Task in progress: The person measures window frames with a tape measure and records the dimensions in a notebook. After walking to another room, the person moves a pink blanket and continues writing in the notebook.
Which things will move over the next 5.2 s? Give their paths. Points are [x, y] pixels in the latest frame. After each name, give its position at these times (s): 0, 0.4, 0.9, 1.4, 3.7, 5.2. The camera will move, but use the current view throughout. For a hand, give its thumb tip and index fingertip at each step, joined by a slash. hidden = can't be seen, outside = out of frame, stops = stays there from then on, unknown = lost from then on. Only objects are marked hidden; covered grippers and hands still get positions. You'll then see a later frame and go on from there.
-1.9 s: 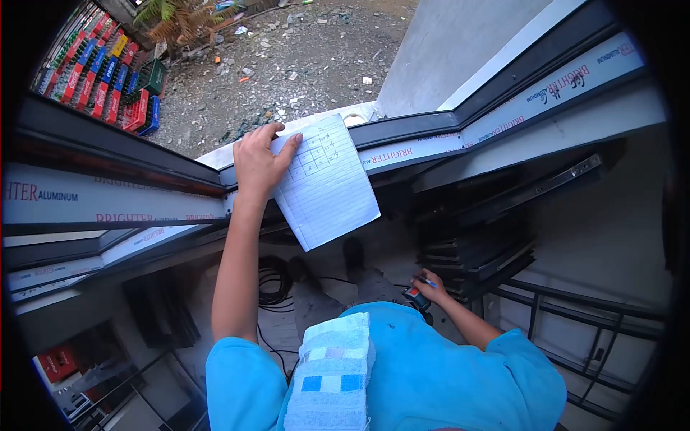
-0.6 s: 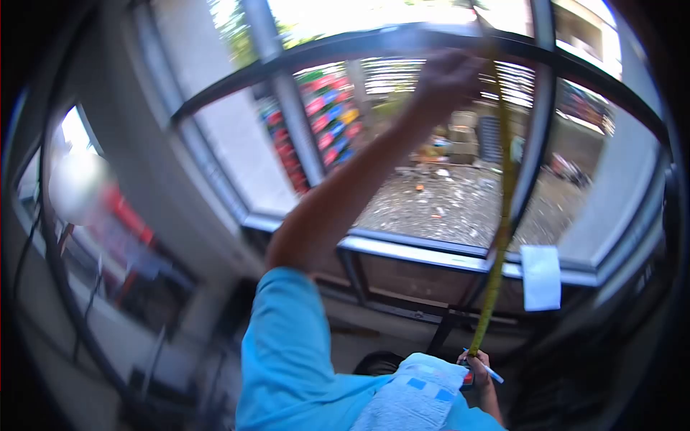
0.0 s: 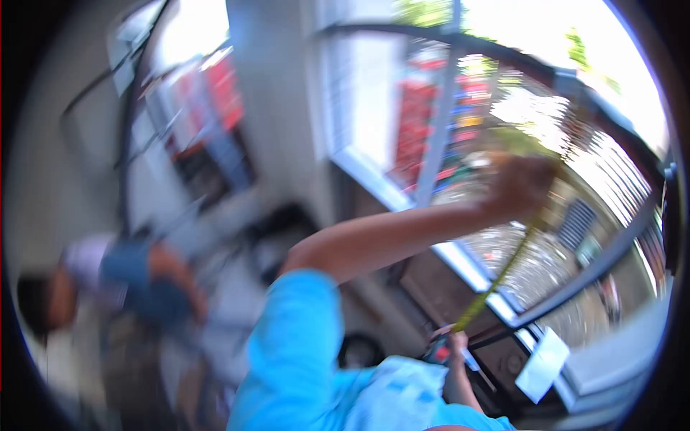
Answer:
teal and red tape measure with yellow blade: [439, 351] [481, 376] [528, 401] [520, 379] hidden hidden
right hand: [450, 333]/[443, 332] [469, 355]/[465, 355] [475, 353]/[471, 353] [474, 345]/[470, 345] unknown

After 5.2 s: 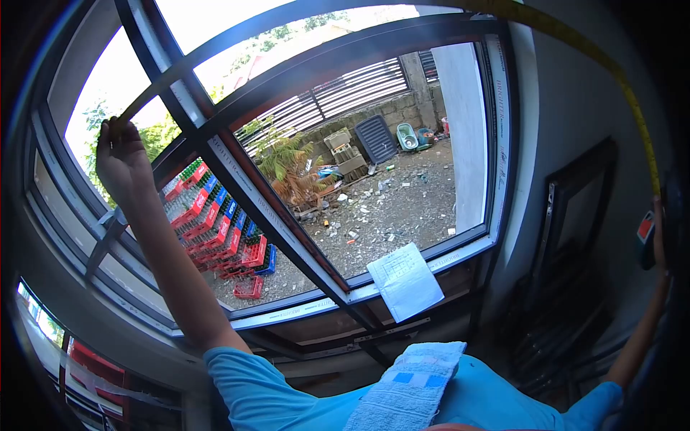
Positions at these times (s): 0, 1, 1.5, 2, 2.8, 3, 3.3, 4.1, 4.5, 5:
blue and clear ballpoint pen: hidden hidden hidden [556, 343] [477, 404] [473, 403] [473, 401] [429, 262] stops
teal and red tape measure with yellow blade: [647, 237] hidden [628, 289] [561, 340] [470, 404] [463, 405] [463, 401] [460, 391] stops
left hand: [97, 134]/[106, 123] [195, 107]/[194, 107] [191, 113]/[192, 113] [249, 169]/[263, 159] [457, 406]/[454, 405] [449, 406]/[449, 403] [449, 403]/[448, 400] [410, 305]/[413, 278] [409, 307]/[413, 280] unknown

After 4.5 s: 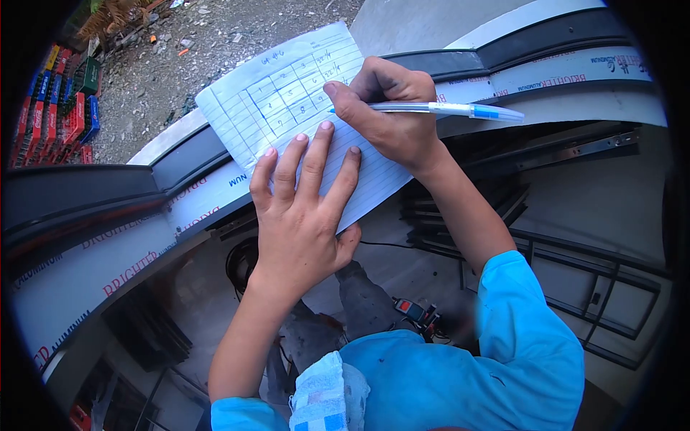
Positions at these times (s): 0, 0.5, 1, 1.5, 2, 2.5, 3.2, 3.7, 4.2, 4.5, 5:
blue and clear ballpoint pen: [429, 109] [424, 110] [430, 109] [430, 110] [434, 109] [437, 108] [438, 109] [465, 242] [426, 279] [420, 281] [212, 367]
teal and red tape measure with yellow blade: [409, 309] [409, 309] [409, 309] [409, 309] [409, 309] [409, 309] [409, 309] [409, 309] [419, 311] [414, 347] outside
right hand: [329, 99]/[360, 110] [327, 100]/[354, 109] [339, 94]/[363, 108] [334, 97]/[352, 105] [338, 90]/[356, 104] [344, 88]/[359, 105] [344, 89]/[361, 106] [437, 219]/[429, 229] [408, 291]/[408, 296] [404, 308]/[400, 305] [218, 394]/[214, 371]

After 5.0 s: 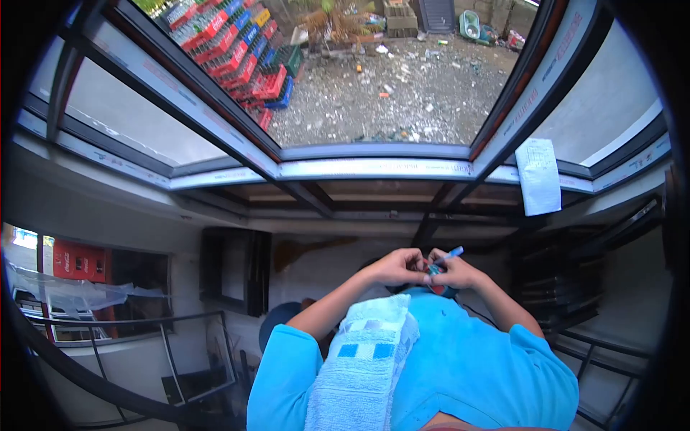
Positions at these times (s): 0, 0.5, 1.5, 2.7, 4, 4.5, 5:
blue and clear ballpoint pen: [447, 256] [535, 258] [483, 196] [539, 186] hidden [310, 178] [310, 165]
teal and red tape measure with yellow blade: [436, 278] hidden [565, 325] hidden hidden [208, 266] [140, 250]
right hand: [430, 282]/[433, 268] [512, 247]/[517, 244] [462, 183]/[459, 181] [522, 186]/[512, 184] unknown

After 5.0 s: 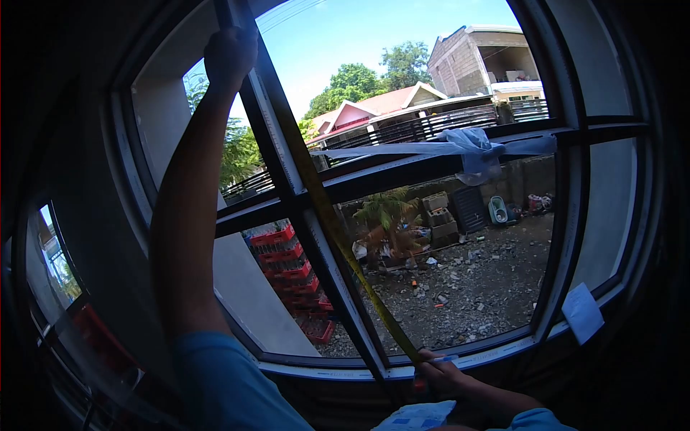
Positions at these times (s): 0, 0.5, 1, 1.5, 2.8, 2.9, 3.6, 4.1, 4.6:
blue and clear ballpoint pen: [441, 359] [435, 359] [433, 359] [591, 369] hidden hidden hidden hidden hidden
teal and red tape measure with yellow blade: [422, 383] [404, 382] [399, 384] [603, 349] hidden hidden hidden [626, 379] hidden
left hand: [256, 28]/[247, 42] [246, 28]/[243, 42] [245, 30]/[243, 42] [153, 39]/[152, 29] [267, 144]/[272, 144] [263, 145]/[269, 144] [264, 145]/[267, 146] [366, 324]/[364, 318] [371, 353]/[368, 347]
right hand: [419, 366]/[411, 364] [414, 366]/[406, 363] [412, 367]/[407, 365] [584, 349]/[580, 352] unknown

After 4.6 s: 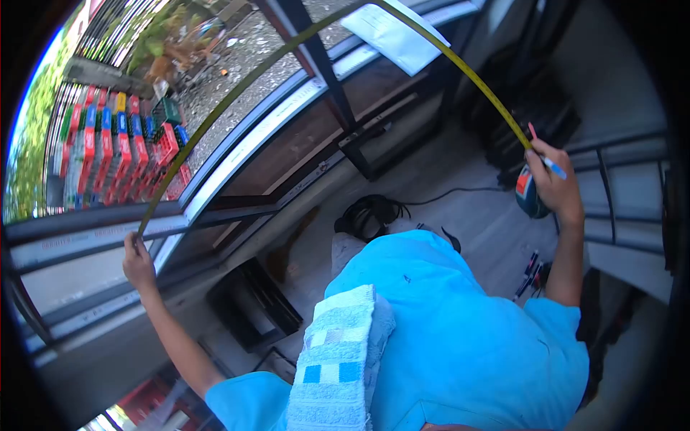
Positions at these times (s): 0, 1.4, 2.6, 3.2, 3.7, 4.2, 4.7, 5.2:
blue and clear ballpoint pen: [550, 164] [491, 195] [467, 203] [284, 242] [122, 272] [104, 270] stops
teal and red tape measure with yellow blade: [530, 191] [482, 231] [449, 241] [142, 353] [107, 347] [97, 334] [91, 344] [93, 342]
left hand: [138, 237]/[135, 233] [232, 221]/[233, 217] [148, 294]/[150, 288] unknown
right hand: [532, 151]/[532, 151] [474, 204]/[474, 213] [453, 229]/[454, 234] [192, 264]/[192, 267] [108, 278]/[109, 275] [94, 276]/[99, 275] stops

